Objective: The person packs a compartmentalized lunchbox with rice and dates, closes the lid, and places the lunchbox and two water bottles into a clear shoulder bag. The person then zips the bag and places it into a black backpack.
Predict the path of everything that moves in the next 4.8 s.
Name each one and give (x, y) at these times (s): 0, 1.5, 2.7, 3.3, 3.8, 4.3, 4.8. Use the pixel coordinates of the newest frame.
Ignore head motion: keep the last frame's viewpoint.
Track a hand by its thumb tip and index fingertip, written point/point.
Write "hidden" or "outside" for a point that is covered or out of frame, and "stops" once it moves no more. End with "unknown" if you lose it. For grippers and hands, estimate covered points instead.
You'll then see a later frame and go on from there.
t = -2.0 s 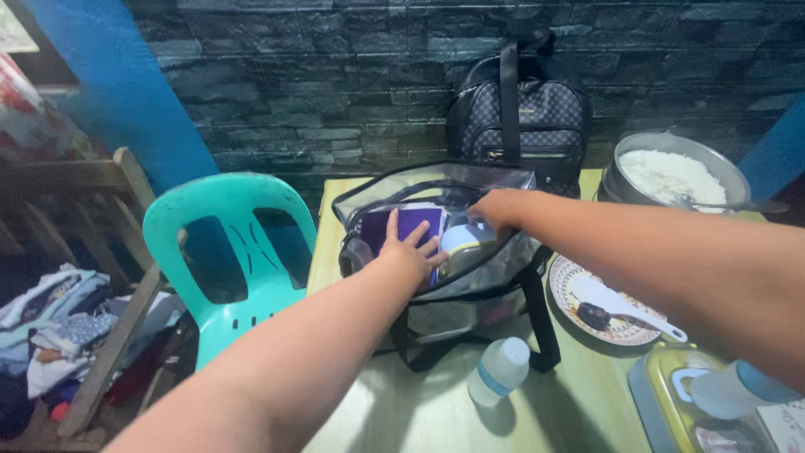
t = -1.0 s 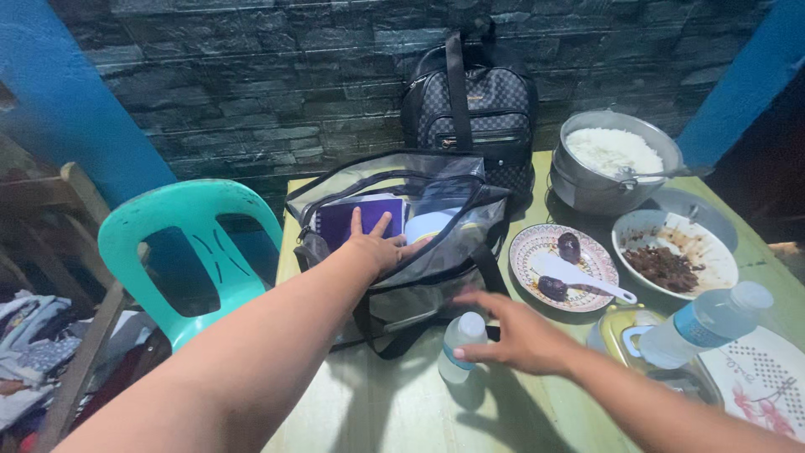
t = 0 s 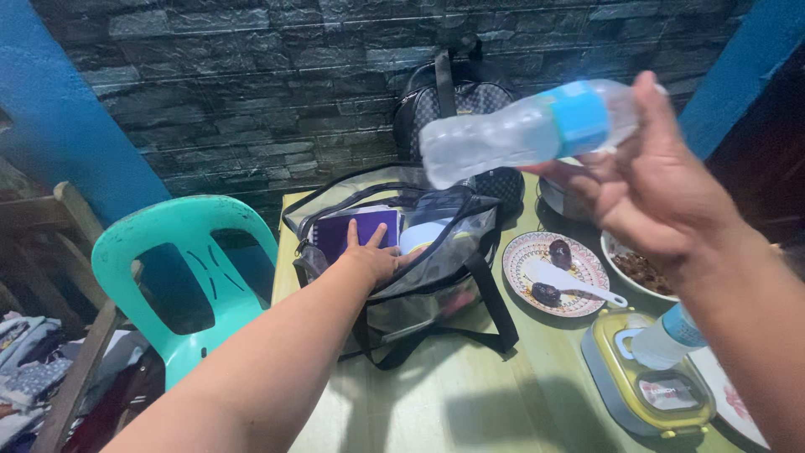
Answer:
clear shoulder bag with black trim: (396, 260) (402, 259) (406, 256) (409, 257) (409, 274) (406, 257) (402, 251)
water bottle with blue label: (535, 128) (399, 200) (424, 234) stops
left hand: (390, 266)/(426, 252) (430, 234)/(427, 247) (431, 209)/(429, 209) (341, 202)/(346, 188) (345, 224)/(353, 211) (329, 210)/(342, 216) (282, 251)/(302, 241)
right hand: (650, 82)/(577, 107) (391, 177)/(390, 194) (471, 205)/(474, 212) (464, 178)/(470, 179) (365, 235)/(368, 224) (328, 293)/(314, 285) (329, 294)/(323, 285)

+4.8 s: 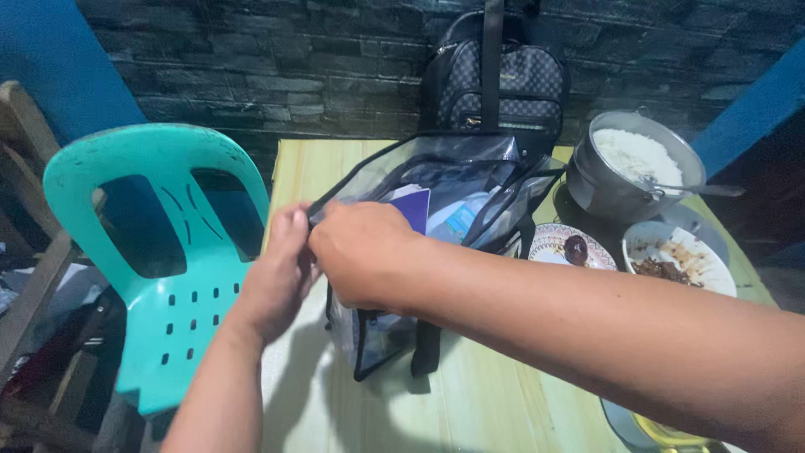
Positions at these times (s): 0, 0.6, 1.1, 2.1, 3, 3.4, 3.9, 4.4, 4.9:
clear shoulder bag with black trim: (434, 233) (432, 232) (437, 232) (421, 254) (416, 255) (406, 255) (406, 256) (418, 259) (425, 265)
left hand: (296, 214)/(317, 204) (337, 282)/(327, 251) (334, 282)/(330, 265) (344, 309)/(336, 296) (341, 321)/(336, 306) (266, 223)/(286, 256) (376, 112)/(365, 127) (429, 169)/(417, 156) (512, 141)/outside
right hand: (347, 272)/(340, 260) (321, 257)/(320, 245) (331, 278)/(326, 270) (402, 213)/(393, 201) (528, 144)/(524, 142) (490, 227)/(509, 230) (576, 174)/(583, 193) (607, 36)/(577, 66) outside

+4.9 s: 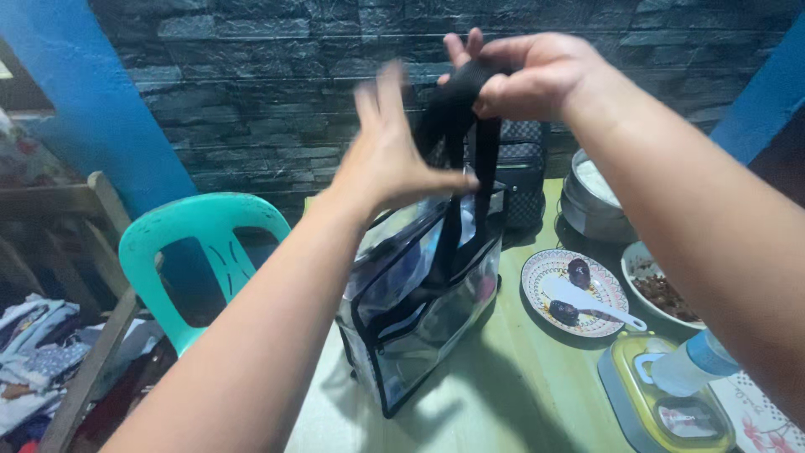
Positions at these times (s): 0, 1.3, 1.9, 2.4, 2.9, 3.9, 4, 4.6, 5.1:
clear shoulder bag with black trim: (421, 289) (509, 265) (437, 118) (349, 93) (352, 124) (353, 133) stops
black checkered backpack: (516, 164) (516, 164) (516, 164) (516, 164) (516, 164) (516, 164) (495, 93) (509, 107) (508, 87)
left hand: (466, 176)/(403, 70) (429, 65)/(411, 97) (378, 24)/(368, 56) (338, 9)/(332, 29) (345, 21)/(339, 32) (454, 88)/(443, 75) (456, 93)/(443, 84) (473, 98)/(452, 92) unknown
right hand: (484, 48)/(472, 35) (462, 149)/(480, 134) (425, 57)/(435, 99) (383, 20)/(382, 44) (392, 62)/(386, 65) (554, 101)/(551, 104) (553, 100)/(553, 104) (541, 105)/(556, 106) unknown

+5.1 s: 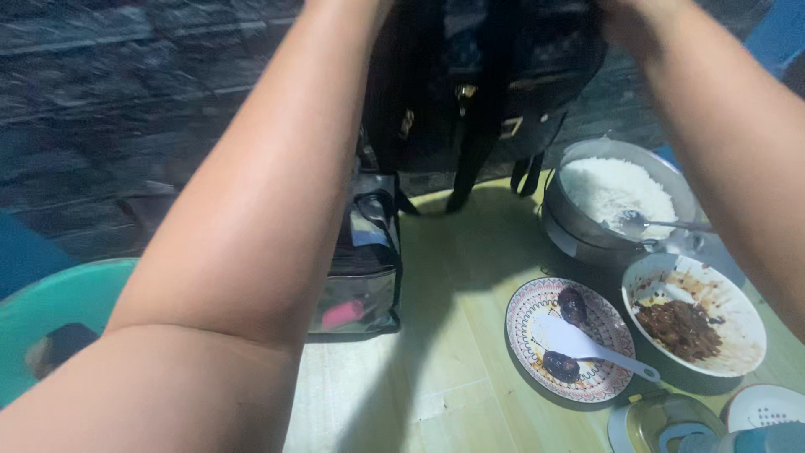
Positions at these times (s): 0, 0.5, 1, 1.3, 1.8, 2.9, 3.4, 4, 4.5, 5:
black checkered backpack: (462, 160) (448, 158) (411, 324) (411, 316) (412, 333) (377, 418) outside outside (357, 319) (358, 327)

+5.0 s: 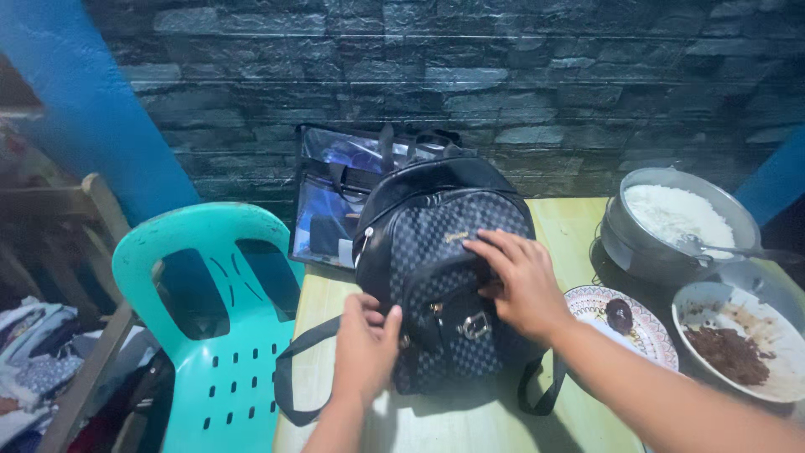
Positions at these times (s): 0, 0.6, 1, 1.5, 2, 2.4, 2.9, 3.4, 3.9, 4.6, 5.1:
black checkered backpack: (447, 274) (458, 279) (461, 277) (462, 282) (466, 279) (464, 283) (472, 282) (473, 281) (469, 283) (456, 265) (455, 261)
left hand: (394, 313)/(370, 304) (372, 273)/(361, 266) (407, 285)/(371, 255) (371, 249)/(361, 254) (380, 229)/(371, 238) (383, 220)/(376, 231) (407, 258)/(367, 237) (405, 263)/(409, 255) (477, 216)/(462, 203) (441, 208)/(422, 170) (626, 262)/(635, 212)
right hand: (487, 296)/(470, 246) (504, 317)/(494, 264) (503, 330)/(502, 268) (497, 317)/(498, 273) (397, 244)/(397, 228) (389, 240)/(394, 230) (393, 225)/(399, 215) (542, 204)/(543, 205) (537, 236)/(540, 239) (540, 270)/(523, 274) (638, 379)/(622, 371)

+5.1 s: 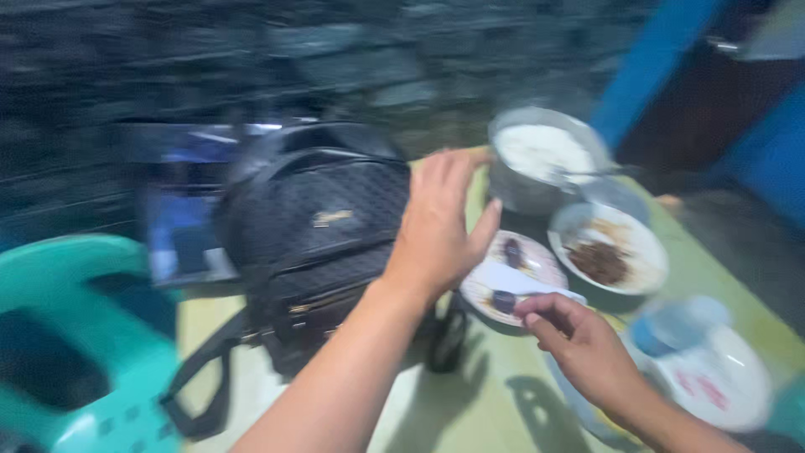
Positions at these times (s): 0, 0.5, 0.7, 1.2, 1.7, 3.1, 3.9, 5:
water bottle with blue label: (673, 330) (673, 330) (686, 334) (673, 332) (625, 322) (503, 370) stops
black checkered backpack: (324, 245) (324, 245) (324, 245) (324, 245) (324, 245) (324, 245) (324, 245) (360, 251)
yellow and grey lunchbox: (597, 396) (597, 396) (778, 419) outside (787, 410) (627, 222) (430, 192) (346, 88)
left hand: (487, 216)/(481, 167) (658, 381)/(626, 287) (688, 388)/(638, 292) (697, 376)/(659, 318) (650, 359)/(613, 313) (444, 174)/(447, 194) (354, 160)/(377, 160) (307, 204)/(298, 160)
right hand: (526, 318)/(514, 313) (670, 423)/(675, 448) (672, 410)/(664, 417) (666, 407)/(658, 418) (650, 396)/(649, 391) (698, 215)/(633, 195) (498, 162)/(457, 167) (388, 55)/(351, 65)

